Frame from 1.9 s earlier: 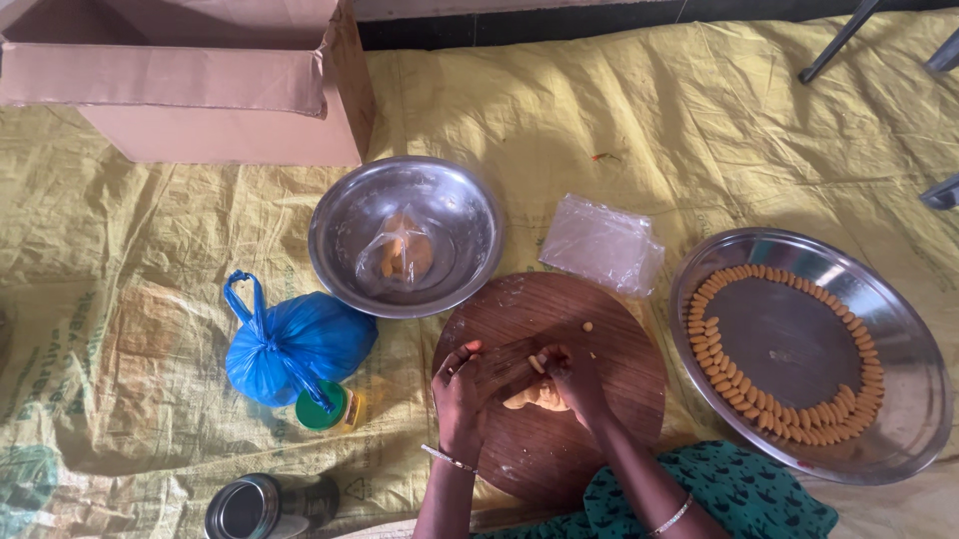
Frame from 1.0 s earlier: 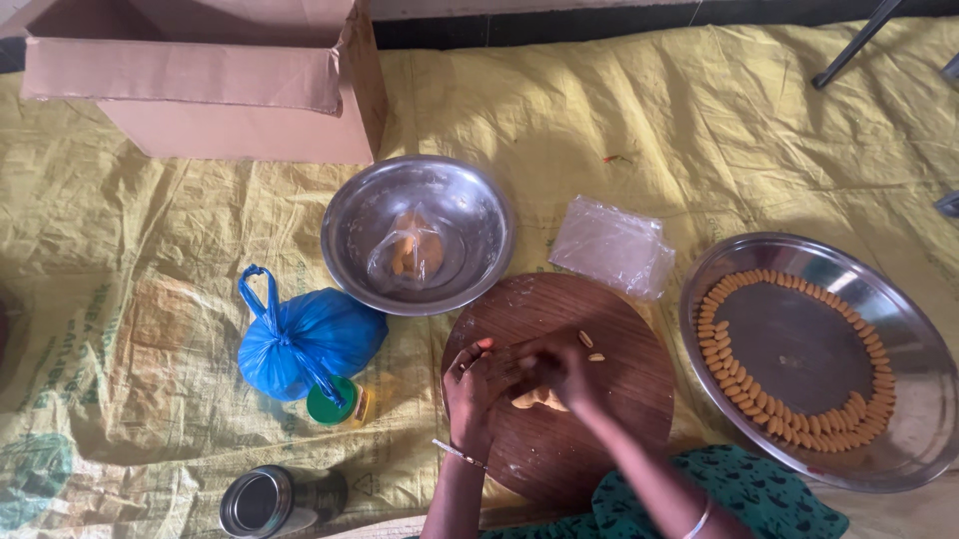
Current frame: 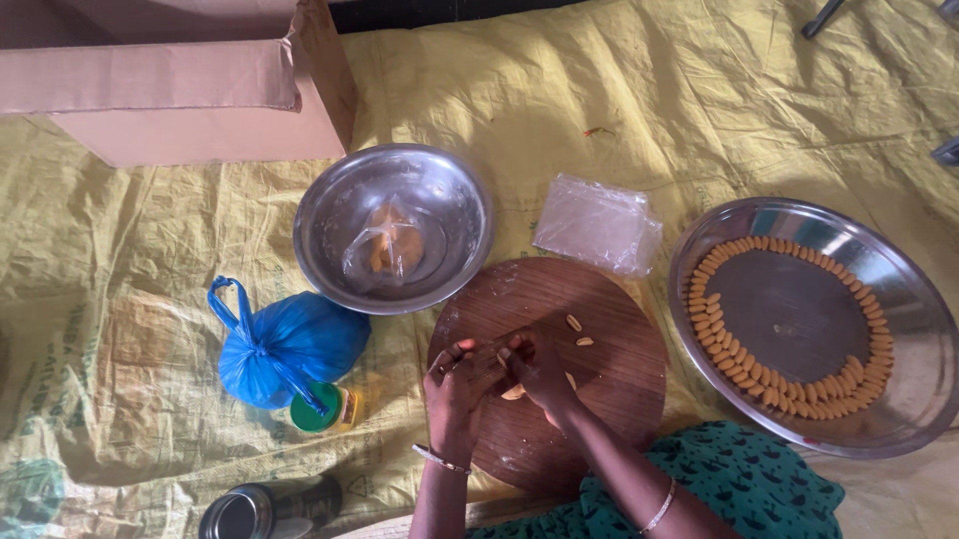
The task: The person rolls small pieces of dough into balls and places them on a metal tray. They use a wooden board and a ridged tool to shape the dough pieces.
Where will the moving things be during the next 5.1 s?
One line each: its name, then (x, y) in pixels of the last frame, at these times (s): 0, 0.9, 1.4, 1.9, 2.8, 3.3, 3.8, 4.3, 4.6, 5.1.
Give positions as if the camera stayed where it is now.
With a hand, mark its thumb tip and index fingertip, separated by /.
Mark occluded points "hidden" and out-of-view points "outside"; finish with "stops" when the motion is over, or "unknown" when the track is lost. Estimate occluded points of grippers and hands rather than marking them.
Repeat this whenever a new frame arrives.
ridged wooden block: (491, 359) (500, 356) (478, 357) (459, 355) (477, 342) stops
small ridged dough piece: (574, 322) (574, 322) (574, 322) (574, 322) (574, 322) (574, 322) (574, 322) (574, 322) (622, 306) (688, 285)
small ridged dough piece: (503, 356) (523, 346) (548, 327) (675, 336) (704, 327) (663, 318) (660, 327) hidden hidden hidden
left hand: (467, 357)/(471, 346) (472, 350)/(475, 335) (423, 346)/(422, 336) (396, 347)/(375, 338) (600, 409)/(601, 372) (616, 418)/(609, 381) (619, 420)/(612, 383) (624, 418)/(614, 380) (625, 431)/(619, 388) (627, 417)/(617, 381)
right hand: (504, 353)/(512, 345) (527, 336)/(524, 341) (549, 326)/(550, 323) (671, 335)/(677, 330) (695, 324)/(691, 320) (666, 316)/(656, 303) (666, 326)/(655, 315) (627, 316)/(621, 315) (535, 340)/(532, 324) (668, 288)/(666, 280)

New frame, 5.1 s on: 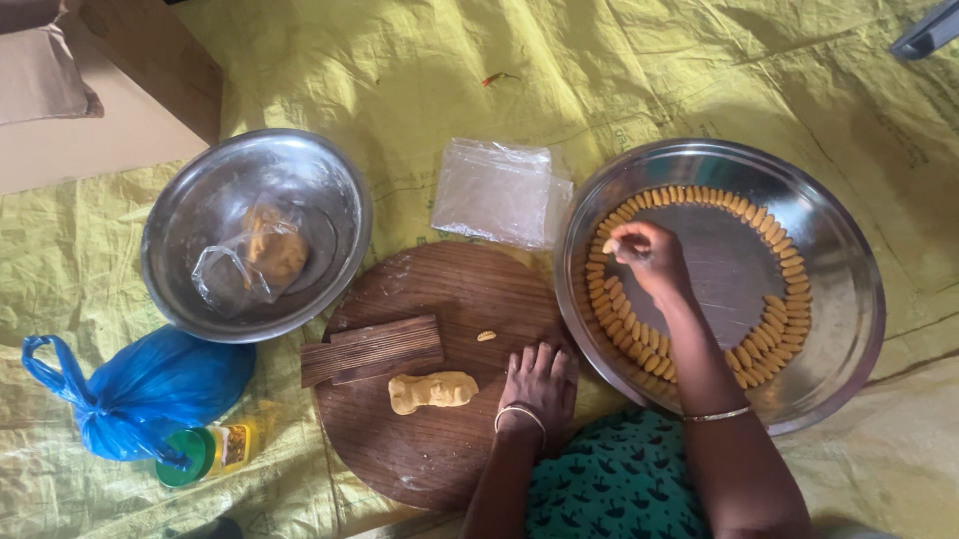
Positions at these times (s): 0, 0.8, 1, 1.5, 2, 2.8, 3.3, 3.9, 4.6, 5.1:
log of orange dough: (432, 391) (432, 391) (432, 391) (432, 391) (432, 391) (432, 391) (432, 391) (429, 385) (448, 392) (450, 382)
small ridged dough piece: (610, 246) (611, 271) (610, 268) (610, 273) (610, 273) (610, 273) hidden hidden hidden hidden
small ridged dough piece: (485, 335) (485, 335) (485, 335) (488, 335) (613, 236) (616, 258) (622, 251) hidden hidden hidden
left hand: (571, 383)/(560, 346) (564, 384)/(553, 348) (565, 384)/(555, 348) (570, 392)/(558, 357) (567, 385)/(558, 348) (562, 385)/(551, 348) (561, 382)/(551, 346) (478, 392)/(481, 371) (470, 382)/(460, 342) (445, 365)/(455, 330)
right hand: (605, 242)/(604, 233) (601, 269)/(602, 258) (604, 268)/(606, 260) (505, 325)/(497, 313) (605, 239)/(598, 227) (607, 257)/(609, 248) (610, 251)/(608, 242) (546, 298)/(555, 322) (486, 372)/(474, 339) (490, 359)/(466, 325)

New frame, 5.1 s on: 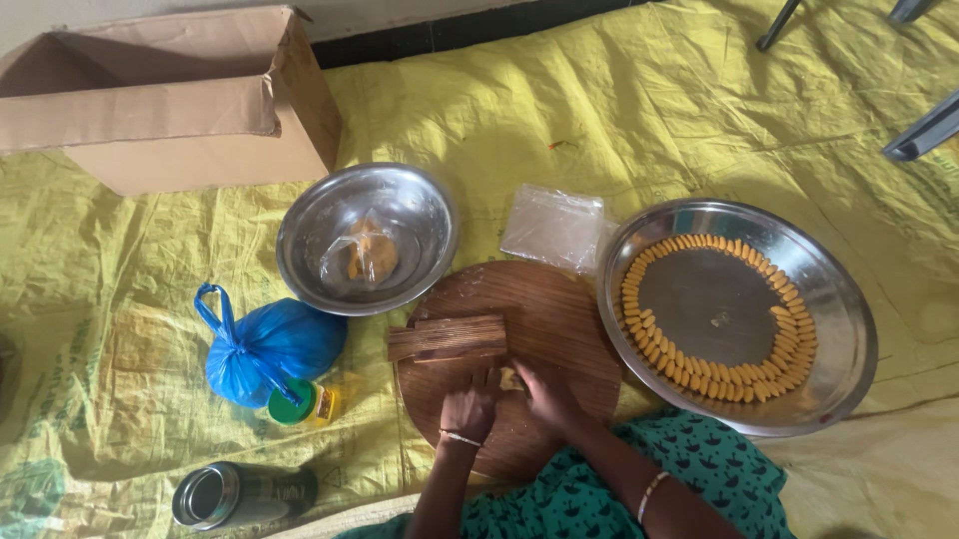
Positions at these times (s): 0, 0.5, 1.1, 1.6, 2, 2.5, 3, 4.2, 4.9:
log of orange dough: (505, 380) (499, 390) (493, 386) (496, 387) (498, 381) (515, 392) hidden hidden (518, 395)
left hand: (484, 388)/(497, 356) (518, 393)/(498, 366) (508, 390)/(510, 360) (487, 398)/(488, 368) (480, 387)/(490, 360) (504, 392)/(503, 367) (509, 384)/(506, 365) (499, 391)/(504, 370) (503, 400)/(505, 374)
right hand: (527, 385)/(508, 351) (522, 398)/(519, 375) (532, 380)/(522, 349) (506, 385)/(497, 362) (505, 378)/(491, 346) (527, 384)/(520, 372) (527, 382)/(510, 349) (517, 391)/(512, 353) (524, 394)/(517, 361)

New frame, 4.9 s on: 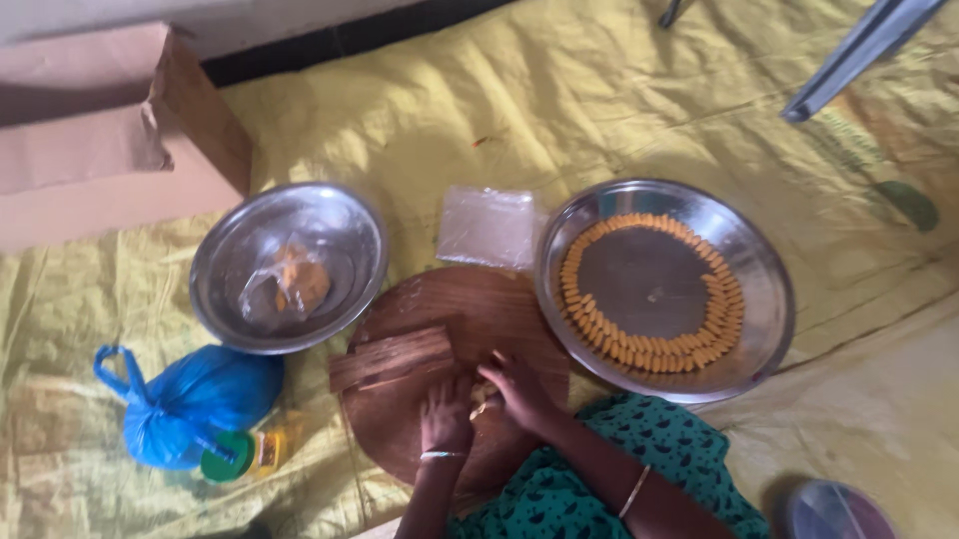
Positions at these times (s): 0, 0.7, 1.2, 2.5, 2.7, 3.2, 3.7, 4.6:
log of orange dough: (478, 400) (471, 377) (474, 393) (480, 385) (487, 389) (488, 407) (475, 378) (482, 393)
left hand: (468, 405)/(466, 378) (465, 399)/(460, 364) (461, 398)/(464, 374) (488, 395)/(469, 367) (488, 414)/(468, 370) (473, 397)/(475, 377) (471, 407)/(461, 365) (470, 386)/(464, 362)
right hand: (487, 395)/(476, 364) (496, 379)/(479, 362) (483, 392)/(466, 366) (497, 410)/(486, 368) (501, 393)/(486, 369) (500, 406)/(481, 388) (499, 391)/(478, 368) (493, 390)/(477, 358)

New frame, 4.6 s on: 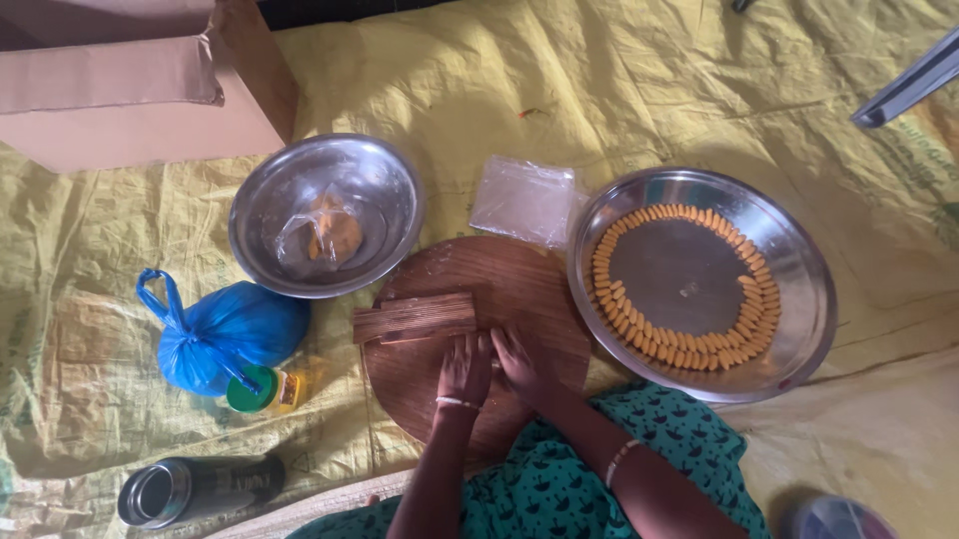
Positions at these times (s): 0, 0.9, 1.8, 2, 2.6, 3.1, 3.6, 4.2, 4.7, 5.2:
log of orange dough: (494, 365) (495, 370) (491, 375) (487, 363) (478, 344) (478, 346) (477, 346) (478, 342) (479, 350) (479, 350)
left hand: (484, 358)/(481, 334) (487, 365)/(487, 344) (476, 375)/(483, 351) (476, 368)/(476, 337) (504, 358)/(498, 322) (505, 340)/(501, 331) (506, 347)/(505, 326) (509, 329)/(493, 304) (482, 398)/(464, 362) (492, 423)/(464, 381)
right hand: (506, 364)/(494, 331) (499, 368)/(489, 336) (501, 377)/(486, 345) (499, 371)/(485, 336) (511, 343)/(499, 314) (509, 328)/(507, 317) (518, 349)/(509, 327) (535, 329)/(525, 330) (538, 321)/(527, 331) (528, 327)/(516, 338)

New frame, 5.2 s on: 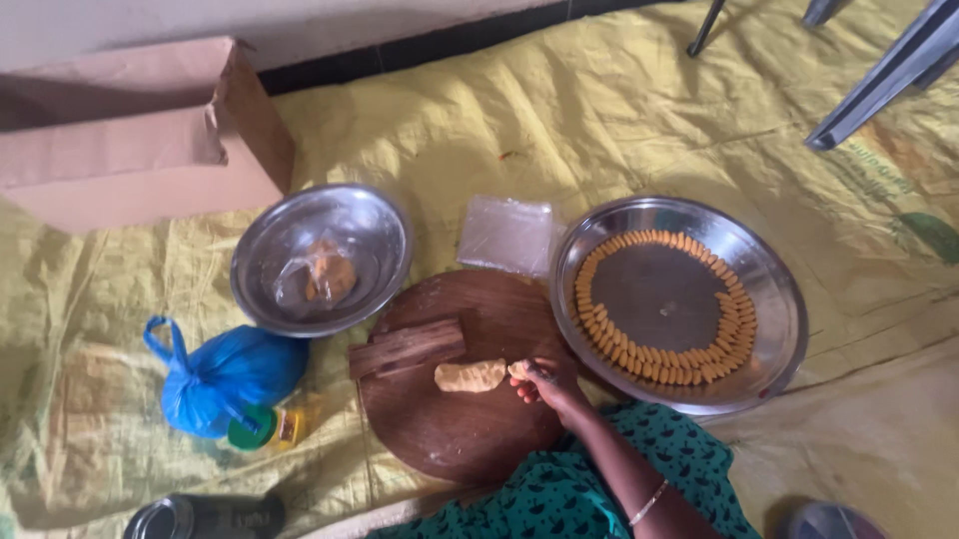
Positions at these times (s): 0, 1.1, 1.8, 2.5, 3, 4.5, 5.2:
small dough ball: (520, 368) (468, 378) hidden hidden hidden (459, 400) (482, 358)
thin wooden pick: hidden hidden hidden hidden hidden (439, 349) (500, 340)
left hand: (479, 440)/(449, 399) (434, 364)/(472, 345) (430, 366)/(472, 334) (422, 377)/(453, 348) (398, 390)/(432, 342) (421, 372)/(450, 335) (478, 358)/(486, 351)
right hand: (521, 356)/(512, 369) (478, 396)/(459, 378) (437, 370)/(426, 335) (408, 375)/(407, 322) (405, 396)/(406, 352) (458, 373)/(444, 362) (493, 372)/(486, 354)

